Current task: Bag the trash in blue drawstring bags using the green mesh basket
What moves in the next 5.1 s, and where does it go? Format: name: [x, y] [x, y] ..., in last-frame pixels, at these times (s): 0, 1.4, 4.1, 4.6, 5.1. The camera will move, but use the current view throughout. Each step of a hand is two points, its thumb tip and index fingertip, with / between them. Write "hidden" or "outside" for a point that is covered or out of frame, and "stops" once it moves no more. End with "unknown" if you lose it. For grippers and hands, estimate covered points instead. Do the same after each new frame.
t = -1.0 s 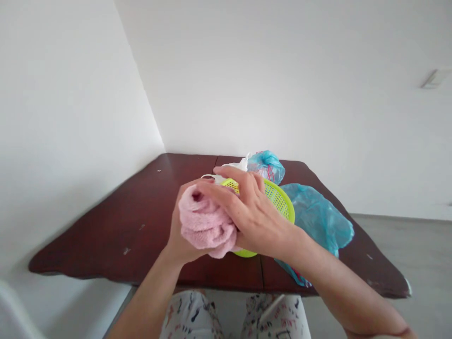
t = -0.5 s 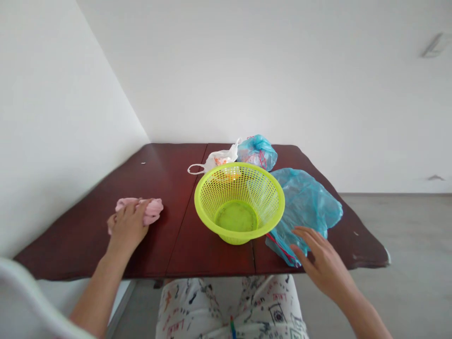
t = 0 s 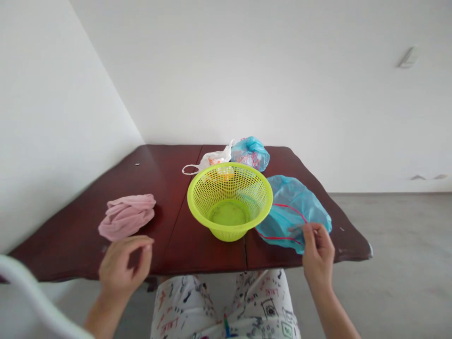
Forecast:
blue drawstring bag: [293, 213] [309, 308] [238, 216] [179, 211] [217, 204]
left hand: [151, 241]/[151, 240] [236, 271]/[239, 266] [300, 292]/[309, 274] [230, 257]/[238, 242] [157, 189]/[166, 200]
right hand: [303, 225]/[301, 234] [361, 277]/[352, 288] unknown

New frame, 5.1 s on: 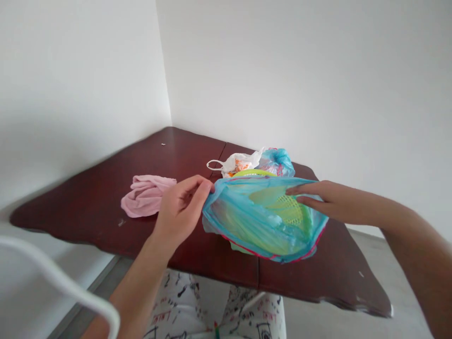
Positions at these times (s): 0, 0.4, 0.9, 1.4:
blue drawstring bag: [263, 217] [262, 211] [260, 209] [259, 208]
left hand: [210, 184]/[212, 197] [232, 184]/[225, 185] [234, 178]/[227, 178] [235, 178]/[227, 178]
right hand: [292, 194]/[286, 188] [286, 183]/[280, 182] [272, 178]/[268, 177] [265, 176]/[264, 172]

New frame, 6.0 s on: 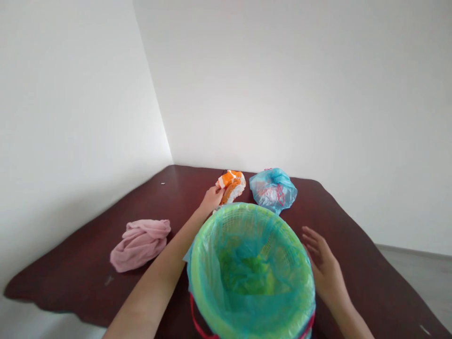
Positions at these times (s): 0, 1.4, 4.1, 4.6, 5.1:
green mesh basket: [251, 273] [251, 273] [239, 207] [235, 209] [236, 203]
blue drawstring bag: [250, 271] [250, 271] [243, 211] [238, 215] [241, 208]
white and orange plastic bag: [231, 186] [247, 172] [232, 202] stops
left hand: [230, 188]/[229, 191] [249, 177]/[245, 173] [220, 177]/[218, 193] unknown
right hand: [300, 245]/[303, 228] [240, 186]/[262, 162] [262, 183]/[263, 190] [252, 194]/[251, 195] [256, 185]/[260, 184]

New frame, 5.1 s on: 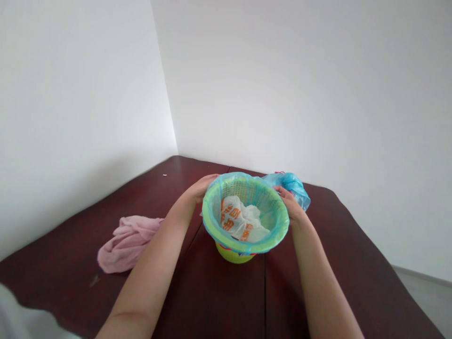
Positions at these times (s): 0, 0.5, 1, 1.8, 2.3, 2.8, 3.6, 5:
blue drawstring bag: [245, 214] [246, 216] [244, 217] [245, 219] [245, 219] [245, 215] [249, 216] [257, 198]
left hand: [228, 181]/[227, 183] [225, 175]/[223, 171] [232, 180]/[228, 181] [239, 183]/[225, 190] [238, 180]/[232, 186] [210, 159]/[218, 162] [184, 152]/[216, 159] [169, 134]/[193, 143]
right hand: [267, 194]/[271, 193] [275, 189]/[277, 178] [281, 191]/[276, 185] [263, 197]/[259, 200] [256, 206]/[253, 207] [281, 205]/[284, 200] [292, 200]/[296, 184] [356, 172]/[346, 175]

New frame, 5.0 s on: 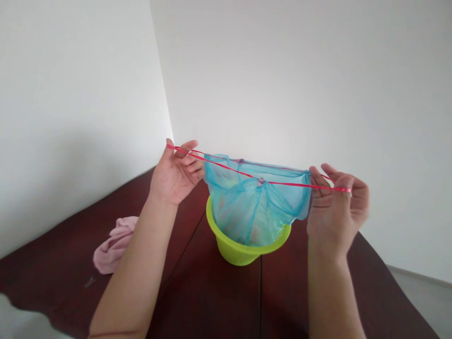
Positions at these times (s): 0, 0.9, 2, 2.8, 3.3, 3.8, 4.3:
blue drawstring bag: [254, 200] [253, 199] [255, 200] [256, 198] [253, 208] [246, 219] [255, 234]
left hand: [167, 135]/[191, 144] [168, 141]/[223, 158] [174, 140]/[229, 155] [177, 139]/[195, 129] [192, 145]/[216, 143] [287, 263]/[274, 217] [268, 204]/[262, 224]
right hand: [350, 175]/[341, 177] [370, 184]/[292, 166] [389, 194]/[308, 160] [365, 179]/[342, 169] [323, 185]/[354, 158] [259, 236]/[244, 194] [262, 229]/[243, 204]

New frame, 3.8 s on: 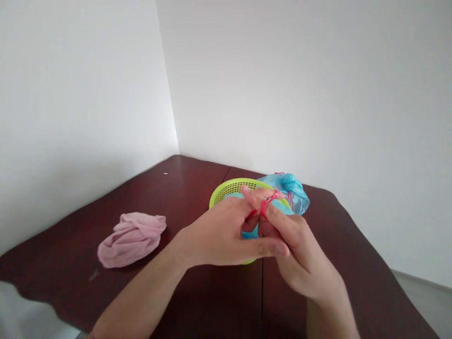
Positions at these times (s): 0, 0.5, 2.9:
blue drawstring bag: [249, 216] [258, 230] [266, 218]
left hand: [290, 260]/[277, 215] [271, 200]/[265, 221] [259, 264]/[260, 251]
right hand: [261, 233]/[247, 190] [265, 226]/[246, 200] unknown

